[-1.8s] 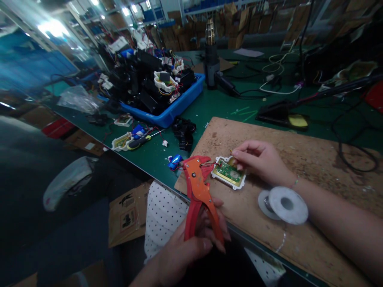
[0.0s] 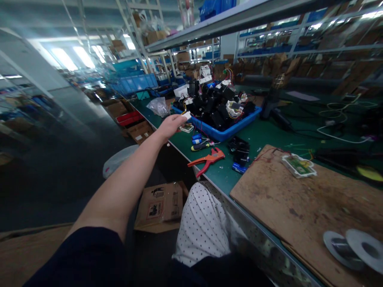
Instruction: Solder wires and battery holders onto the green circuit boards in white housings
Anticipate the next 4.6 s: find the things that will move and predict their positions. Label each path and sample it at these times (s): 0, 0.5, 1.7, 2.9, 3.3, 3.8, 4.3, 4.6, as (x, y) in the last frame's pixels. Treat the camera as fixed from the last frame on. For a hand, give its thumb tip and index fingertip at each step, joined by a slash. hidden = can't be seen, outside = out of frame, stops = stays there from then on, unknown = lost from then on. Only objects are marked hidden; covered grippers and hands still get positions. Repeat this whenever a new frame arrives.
green circuit board in white housing: (186, 116) (217, 81) (288, 217) stops
blue cylindrical battery: hidden (234, 155) (256, 172) stops
small pink and white wired switch: hidden (246, 151) (264, 182) (267, 189) (264, 191) (265, 191) stops
left hand: (188, 120)/(188, 120) (211, 72)/(222, 75) (269, 193)/(266, 182) (266, 183)/(265, 189) (270, 193)/(264, 193) stops

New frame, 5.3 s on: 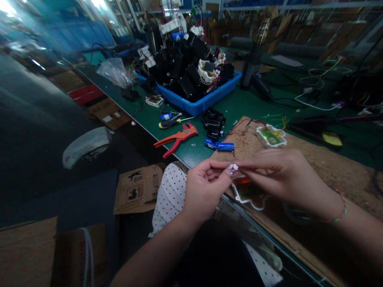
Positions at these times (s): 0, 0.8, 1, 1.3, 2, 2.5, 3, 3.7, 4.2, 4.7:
left hand: (237, 169)/(232, 166) (235, 169)/(232, 167) (235, 171)/(232, 168) (233, 172)/(231, 168) (232, 171)/(225, 170) (233, 169)/(228, 168) (229, 170)/(230, 167) (232, 173)/(232, 170) (230, 173)/(231, 170) (236, 176)/(235, 165)

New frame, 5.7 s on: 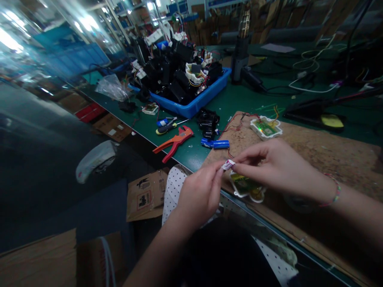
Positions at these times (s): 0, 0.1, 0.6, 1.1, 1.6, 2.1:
left hand: (222, 174)/(227, 164) (224, 176)/(229, 164) (224, 176)/(226, 164) (220, 178)/(220, 180) (220, 171)/(226, 170) (222, 173)/(226, 173)
right hand: (233, 168)/(230, 172) (233, 168)/(231, 172) (234, 168)/(230, 172) (233, 171)/(227, 171) (232, 165)/(228, 163) (237, 167)/(224, 164)

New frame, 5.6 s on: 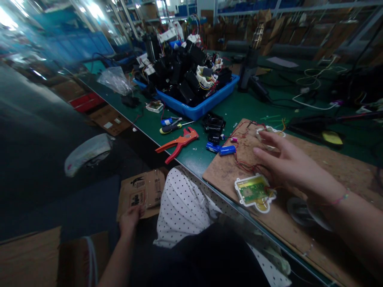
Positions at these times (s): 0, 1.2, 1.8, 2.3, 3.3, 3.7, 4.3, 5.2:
blue cylindrical battery: (227, 150) (237, 159) (232, 167) (233, 169) (233, 171) (233, 173) stops
left hand: (140, 194)/(136, 193) (226, 171)/(231, 162) (233, 170)/(237, 165) (228, 176)/(233, 174) (233, 178)/(236, 175) (227, 181)/(234, 175) (227, 177)/(232, 175) (226, 175)/(231, 172)
right hand: (251, 150)/(253, 135) (242, 166)/(235, 155) (240, 175)/(230, 161) (241, 175)/(232, 162) (241, 175)/(231, 163) (240, 179)/(229, 166) (242, 181)/(228, 169) (244, 182)/(226, 168)

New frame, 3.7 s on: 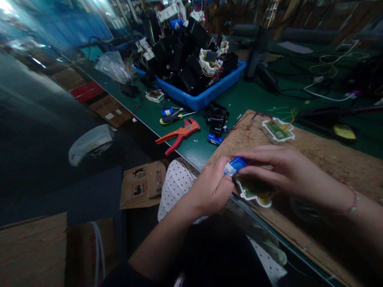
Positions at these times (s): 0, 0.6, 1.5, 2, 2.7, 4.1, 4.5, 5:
left hand: (229, 174)/(236, 168) (229, 170)/(234, 168) (228, 168)/(233, 165) (224, 172)/(233, 167) (223, 169)/(235, 167) (227, 168)/(234, 159) (224, 173)/(228, 166) (223, 173)/(223, 174)

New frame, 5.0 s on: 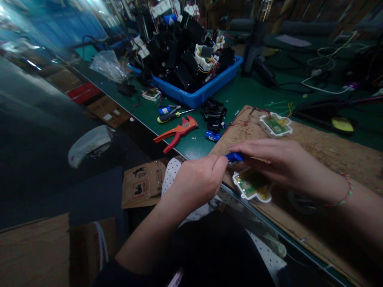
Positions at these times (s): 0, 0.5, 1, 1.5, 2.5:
blue cylindrical battery: (234, 157) (232, 154) (233, 155) (235, 148) (242, 147)
left hand: (221, 168)/(221, 170) (218, 158)/(219, 162) (223, 164)/(221, 166) (221, 159)/(219, 162) (232, 162)/(231, 167)
right hand: (247, 165)/(229, 155) (245, 159)/(230, 147) (247, 162)/(230, 151) (245, 155)/(237, 141) (248, 157)/(241, 145)

